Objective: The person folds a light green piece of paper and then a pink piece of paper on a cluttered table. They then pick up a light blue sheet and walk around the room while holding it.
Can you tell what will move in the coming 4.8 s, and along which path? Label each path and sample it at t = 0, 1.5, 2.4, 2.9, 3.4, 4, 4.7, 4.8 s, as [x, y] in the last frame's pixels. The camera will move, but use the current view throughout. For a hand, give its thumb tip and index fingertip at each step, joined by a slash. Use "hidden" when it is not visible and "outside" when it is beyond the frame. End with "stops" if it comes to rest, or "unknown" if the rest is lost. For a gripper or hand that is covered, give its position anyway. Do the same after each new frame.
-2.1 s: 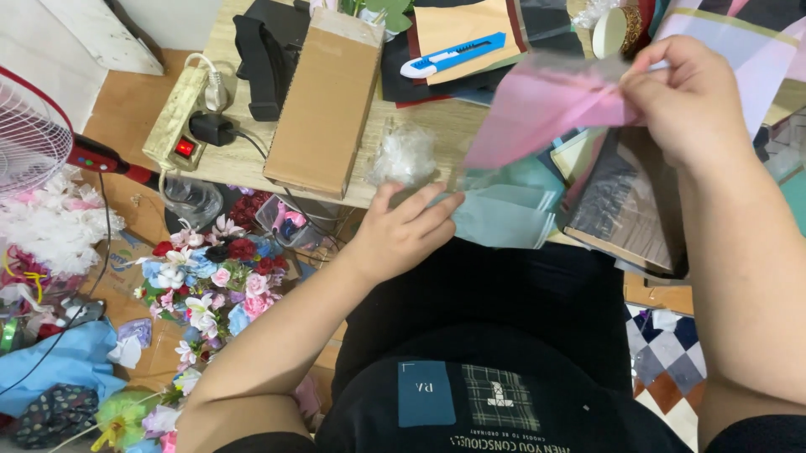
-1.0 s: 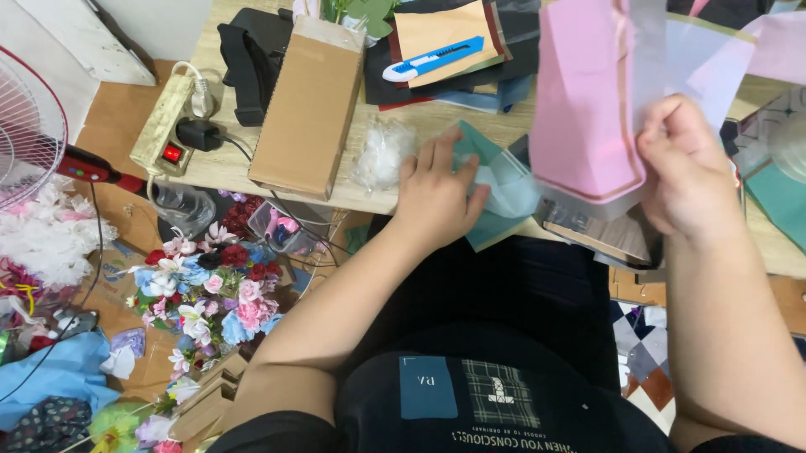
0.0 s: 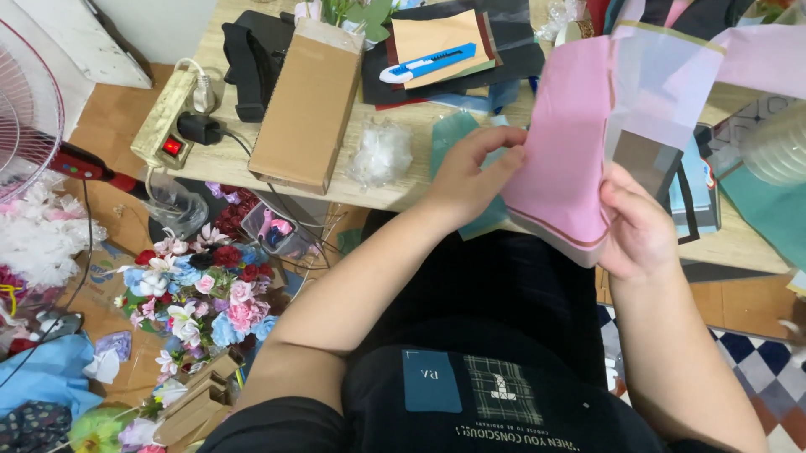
pink wrapping sheet with gold stripe: [567, 145] [711, 350] outside outside outside outside outside outside
left hand: [521, 150]/[533, 140] [621, 339]/[693, 275] [777, 452]/outside outside outside outside [785, 363]/outside [754, 344]/outside
right hand: [603, 189]/[580, 165] [799, 398]/outside outside outside outside outside outside outside

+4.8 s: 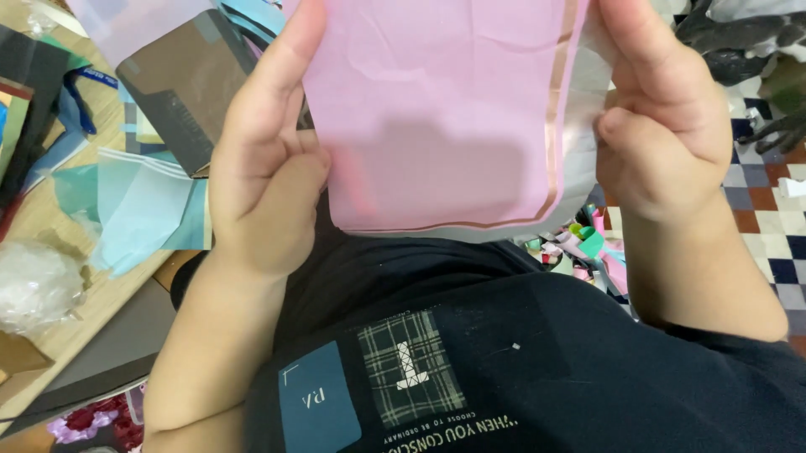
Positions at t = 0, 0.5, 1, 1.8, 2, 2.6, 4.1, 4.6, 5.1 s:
pink wrapping sheet with gold stripe: [447, 98] [464, 130] [470, 157] [464, 164] [459, 167] [440, 168] [432, 127] [429, 133] [426, 127]
left hand: [320, 152]/[308, 23] [380, 172]/[335, 32] [405, 234]/[347, 35] [417, 243]/[346, 57] [410, 255]/[331, 43] [322, 338]/[295, 43] [372, 171]/[290, 66] [378, 178]/[271, 50] [378, 167]/[263, 52]
right hand: [606, 118]/outside [577, 140]/[635, 25] [557, 182]/[649, 31] [547, 188]/[627, 41] [540, 188]/[632, 39] [517, 221]/[615, 26] [546, 151]/[623, 33] [539, 147]/[610, 27] [536, 145]/[604, 32]

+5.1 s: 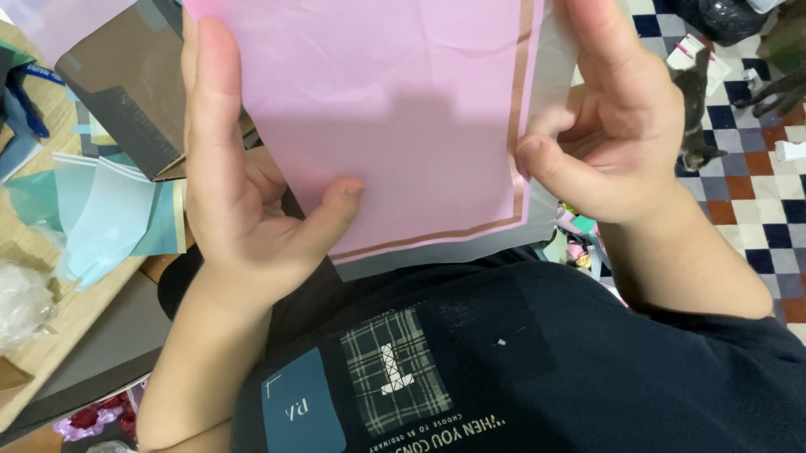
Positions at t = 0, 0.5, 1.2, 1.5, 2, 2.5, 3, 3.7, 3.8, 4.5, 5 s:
pink wrapping sheet with gold stripe: [397, 111] [399, 114] [458, 89] [403, 124] [343, 114] [265, 129] [294, 152] [390, 127] [415, 111] [496, 54] [497, 89]
left hand: [350, 157]/[202, 35] [354, 166]/[204, 29] [325, 140]/[314, 127] [309, 190]/[330, 170] [235, 180]/[261, 162] [158, 192]/[184, 177] [199, 203]/[207, 180] [292, 157]/[226, 87] [292, 149]/[221, 75] [561, 117]/[548, 117] [551, 118]/[548, 129]
right hand: [520, 124]/outside [525, 129]/outside [564, 110]/outside [550, 139]/outside [451, 149]/[442, 122] [419, 119]/[408, 94] [429, 121]/[407, 106] [493, 98]/[482, 94] [510, 95]/[502, 90] [551, 142]/[554, 117] [548, 137]/[555, 131]

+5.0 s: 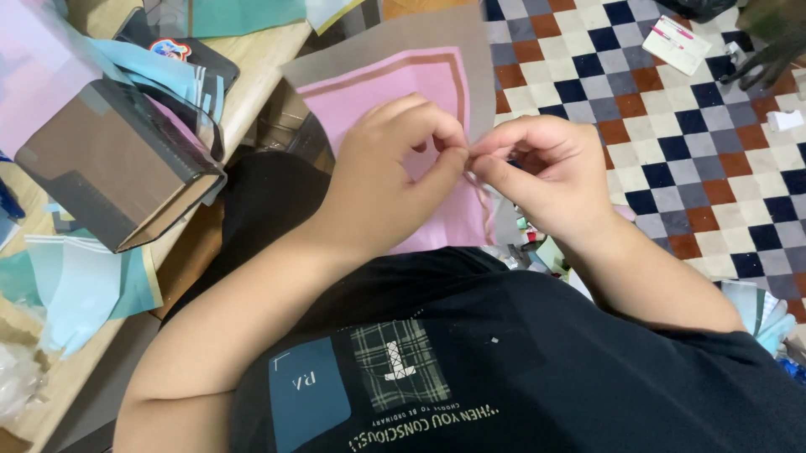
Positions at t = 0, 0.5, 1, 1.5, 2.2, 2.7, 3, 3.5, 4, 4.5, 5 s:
pink wrapping sheet with gold stripe: [409, 126] [414, 150] [400, 154] [414, 177] [445, 104] [301, 106] [303, 58] [143, 238] [229, 187] [206, 184] [216, 156]
left hand: [460, 150]/[457, 161] [452, 156]/[448, 165] [426, 147]/[426, 161] [374, 126]/[378, 142] [94, 172]/[96, 177] outside outside [85, 379]/outside [196, 448]/outside [251, 269]/[144, 208] [208, 268]/[187, 228]
right hand: [472, 163]/[476, 156] [467, 171]/[466, 160] [467, 171]/[466, 160] [468, 161]/[465, 156] [504, 100]/[502, 97] [348, 108]/[348, 99] [357, 85]/[350, 80] [183, 215]/[181, 221] [231, 198]/[200, 153] [266, 175]/[273, 153] [296, 128]/[285, 83]

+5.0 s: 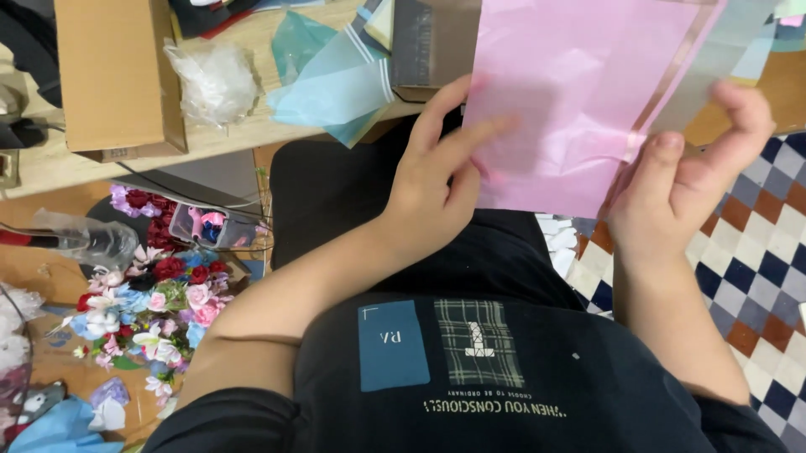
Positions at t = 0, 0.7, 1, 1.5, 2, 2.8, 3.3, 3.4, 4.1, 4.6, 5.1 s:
pink wrapping sheet with gold stripe: [592, 94] [581, 111] [800, 6] outside outside hidden hidden hidden hidden hidden hidden
light blue sheet with white stripes: [334, 86] [334, 86] [334, 86] [334, 86] [334, 86] [347, 69] [255, 9] outside outside outside hidden
teal green sheet with gold border: [302, 44] [302, 44] [302, 44] [302, 44] [302, 44] [302, 44] [366, 39] [354, 32] outside outside hidden
left hand: [458, 157]/[505, 120] [449, 127]/[461, 105] [599, 21]/[599, 9] unknown
right hand: [674, 131]/[720, 95] [623, 148]/[651, 109] outside outside outside [449, 65]/[449, 31] [404, 44]/[408, 26] [402, 48]/outside outside outside unknown

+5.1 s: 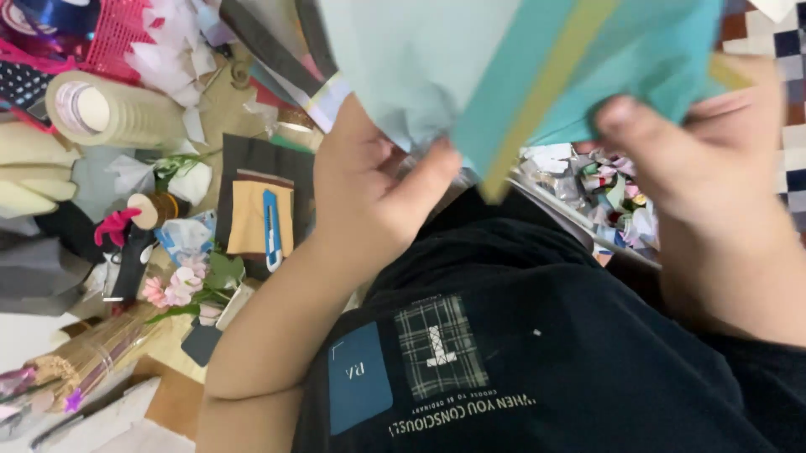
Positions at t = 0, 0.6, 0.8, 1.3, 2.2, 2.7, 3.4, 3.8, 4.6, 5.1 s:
light blue sheet with white stripes: [416, 57] [493, 85] [474, 99] outside hidden hidden hidden hidden hidden hidden
teal green sheet with gold border: [604, 69] [701, 103] [676, 104] outside hidden hidden hidden hidden hidden hidden
left hand: [452, 143]/[429, 118] [476, 149]/[477, 112] [466, 155]/[472, 109] outside unknown
right hand: [600, 109]/[603, 126] [699, 124]/[685, 91] [685, 122]/[672, 121] outside outside outside unknown

